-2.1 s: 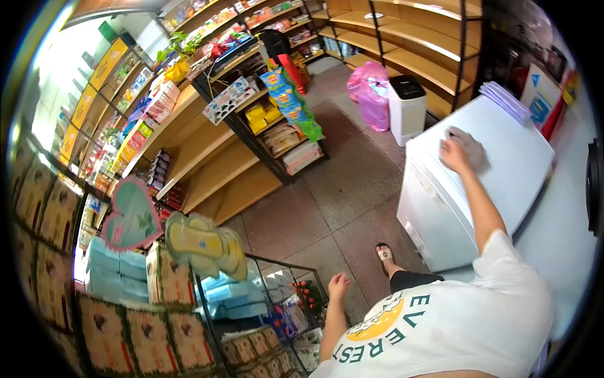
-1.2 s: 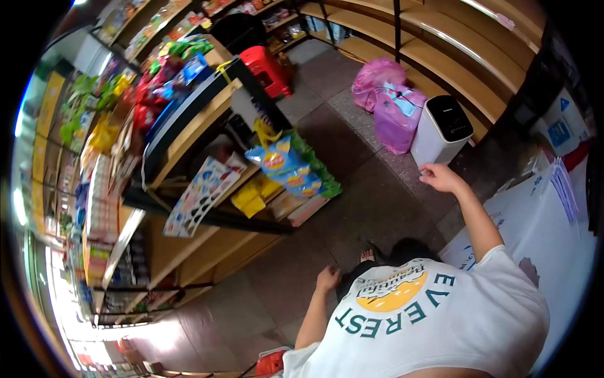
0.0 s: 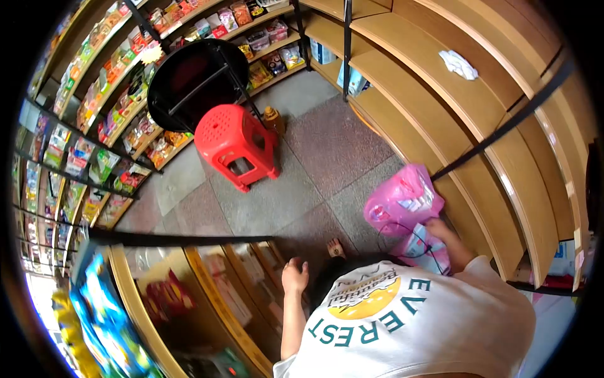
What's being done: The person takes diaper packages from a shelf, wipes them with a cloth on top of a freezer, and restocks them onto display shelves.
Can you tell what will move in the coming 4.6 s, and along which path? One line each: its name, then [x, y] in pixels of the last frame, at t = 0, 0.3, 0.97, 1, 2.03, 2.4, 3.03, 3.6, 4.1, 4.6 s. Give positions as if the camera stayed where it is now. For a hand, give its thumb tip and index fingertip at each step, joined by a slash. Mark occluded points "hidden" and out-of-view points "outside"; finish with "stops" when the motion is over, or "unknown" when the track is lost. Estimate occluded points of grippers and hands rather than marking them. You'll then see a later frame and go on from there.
light blue diaper package with white handles: [322, 52] [322, 52] [322, 52] [322, 52] [325, 58] [323, 61] [306, 61] [288, 73] [292, 72] [300, 72]
left hand: [305, 263]/[298, 259] [285, 169]/[279, 165] [286, 69]/[284, 70] [286, 68]/[285, 69] [308, 58]/[307, 62] [312, 59]/[306, 63] [292, 59]/[293, 60] [280, 72]/[282, 74] [282, 70]/[284, 71] [291, 67]/[292, 69]
right hand: [425, 226]/[426, 227] [428, 215]/[429, 219] [301, 58]/[303, 61] [301, 60]/[304, 62] [323, 58]/[322, 61] [316, 69]/[318, 67] [322, 47]/[326, 46] [320, 41]/[323, 40] [328, 51]/[331, 51] [322, 63]/[324, 59]

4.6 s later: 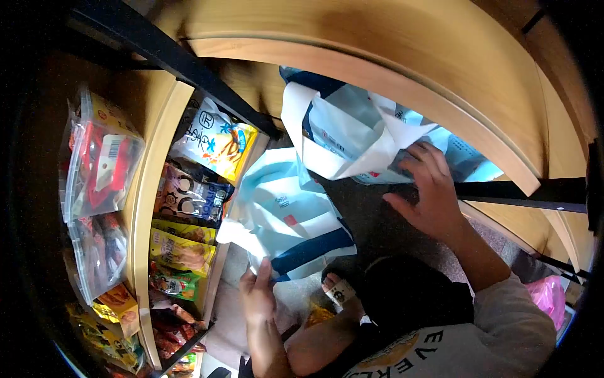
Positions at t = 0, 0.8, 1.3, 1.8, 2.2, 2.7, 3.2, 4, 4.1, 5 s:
light blue diaper package with white handles: [288, 215] [267, 247] [264, 256] [289, 253] [246, 249] [267, 365] hidden hidden hidden hidden
light blue diaper package with white handles: [354, 128] [332, 154] [316, 150] [345, 152] [323, 210] [298, 230] hidden hidden hidden hidden
left hand: [264, 262]/[270, 258] [274, 268]/[247, 263] [262, 270]/[264, 275] [257, 280]/[240, 228] [251, 288]/[284, 254] [254, 272]/[278, 278] unknown
right hand: [396, 192]/[402, 165] [362, 225]/[355, 190] [375, 174]/[384, 133] [330, 226]/[329, 180] [291, 299]/[284, 288] [421, 316]/[420, 293] [526, 356]/[529, 343] unknown

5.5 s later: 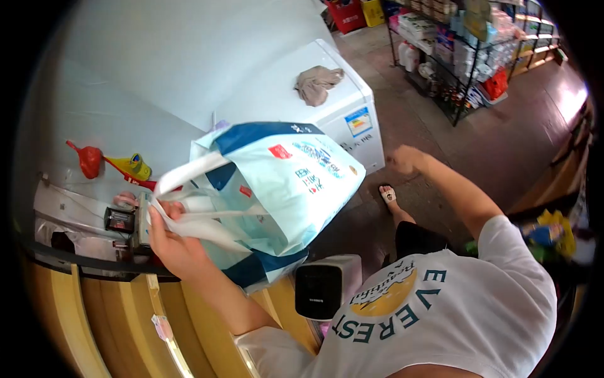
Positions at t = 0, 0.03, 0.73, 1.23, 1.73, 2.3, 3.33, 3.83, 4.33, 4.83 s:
grey-brown cloth: [318, 84] [318, 84] [329, 64] [304, 19] [252, 69] [283, 37] [197, 67] [226, 61] [217, 82] [208, 84]
light blue diaper package with white handles: [260, 263] [259, 249] [216, 85] [204, 87] [205, 79] [238, 88] [232, 97] [230, 85] [236, 85] [235, 78]
light blue diaper package with white handles: [281, 184] [277, 170] [254, 66] [259, 58] [271, 49] stops
left hand: [148, 209]/[158, 203] [144, 193]/[153, 186] [192, 42]/[196, 42] [177, 52]/[178, 52] [170, 78]/[163, 77] [280, 116]/[254, 115] [232, 119]/[231, 115] [200, 81]/[195, 82] [208, 105]/[204, 94] [210, 101]/[205, 91]
right hand: [392, 169]/[390, 161] [384, 156]/[381, 148] [326, 59]/[328, 51] [294, 16]/[299, 9] [258, 76]/[252, 62] [283, 38]/[280, 26] [202, 65]/[192, 55] [231, 59]/[219, 53] [230, 82]/[217, 83] [217, 87]/[205, 90]

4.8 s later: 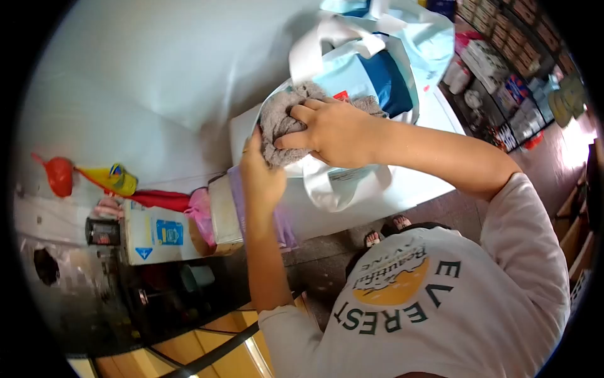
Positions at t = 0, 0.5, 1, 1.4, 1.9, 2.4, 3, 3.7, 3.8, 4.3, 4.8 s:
grey-brown cloth: [288, 120] [478, 56] [362, 126] [377, 166] [385, 157] [347, 178] [416, 121] [407, 147] [413, 138] [399, 144] [370, 106]
light blue diaper package with white handles: [342, 113] [336, 118] [330, 134] [328, 140] [332, 127] [328, 121] [332, 175] [374, 155] [379, 152] [367, 127] [327, 145]
left hand: [277, 149]/[265, 122] [250, 154]/[250, 131] [311, 145]/[291, 142] [286, 137]/[283, 155] [295, 133]/[289, 143] [282, 128]/[278, 139] [267, 166]/[247, 149] [398, 187]/[376, 174] [413, 148]/[392, 149] [375, 209]/[362, 187] [311, 204]/[301, 194]
right hand: [313, 134]/[281, 135] [491, 68]/[474, 39] [367, 163]/[362, 140] [389, 183]/[379, 177] [400, 168]/[385, 159] [358, 202]/[346, 197] [425, 127]/[415, 98] [419, 160]/[408, 145] [420, 145]/[410, 124] [408, 208]/[396, 156] [363, 150]/[367, 121]

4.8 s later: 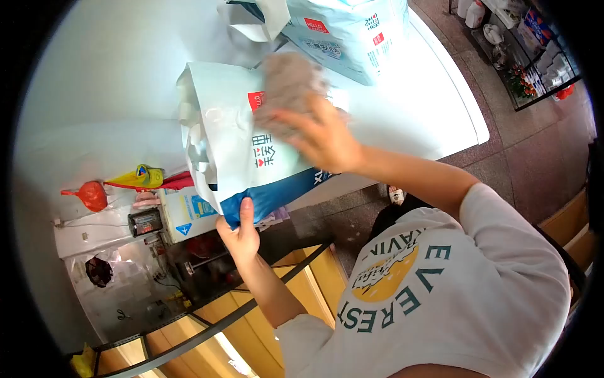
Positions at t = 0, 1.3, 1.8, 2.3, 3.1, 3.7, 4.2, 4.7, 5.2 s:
grey-brown cloth: [288, 90] [261, 44] [222, 177] [320, 78] [397, 118] [344, 117] [212, 130] [350, 99] [353, 157]
light blue diaper package with white handles: [260, 140] [266, 128] [250, 118] [257, 132] [284, 136] [277, 138] [264, 187] [264, 181] [254, 180]
left hand: [246, 202]/[241, 192] [257, 201]/[258, 205] [262, 205]/[260, 202] [259, 203]/[256, 198] [275, 55]/[249, 67] [234, 84]/[234, 83] [223, 217]/[197, 201] [227, 235]/[206, 211] [191, 241]/[181, 220]
right hand: [293, 139]/[280, 113] [260, 44]/[243, 31] [250, 183]/[231, 185] [333, 84]/[320, 63] [400, 122]/[396, 87] [354, 134]/[343, 111] [237, 156]/[206, 143] [340, 79]/[333, 75] [307, 107]/[295, 112]

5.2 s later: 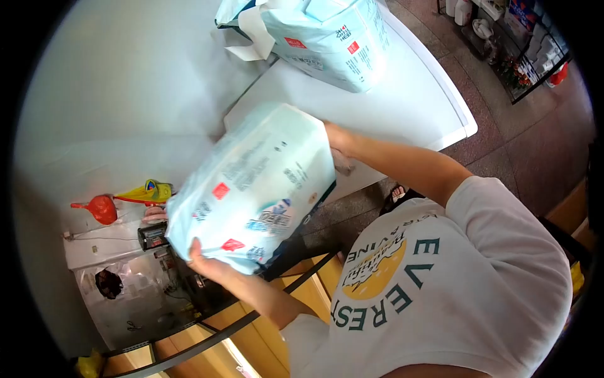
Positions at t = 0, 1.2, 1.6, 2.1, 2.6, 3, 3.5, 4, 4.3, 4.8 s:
grey-brown cloth: [342, 161] [421, 56] [290, 12] outside [317, 38] outside outside hidden hidden outside
light blue diaper package with white handles: [253, 187] [226, 120] [215, 116] [154, 142] stops
light blue diaper package with white handles: [321, 40] [321, 40] [300, 25] [350, 71] [343, 80] [344, 63] [359, 65] [332, 47] [345, 48] [347, 50]
left hand: [194, 240]/[187, 223] [192, 98]/[180, 101] [195, 80]/[178, 78] [305, 128]/[302, 101] [317, 133]/[307, 124] [319, 141]/[313, 123] [319, 146]/[314, 124] [256, 77]/[231, 49] outside/[253, 1] [236, 19]/[258, 22]
right hand: [295, 117]/[287, 123] [411, 45]/[413, 29] [284, 41]/[261, 15] [408, 8]/outside [360, 33]/[329, 36] outside outside unknown

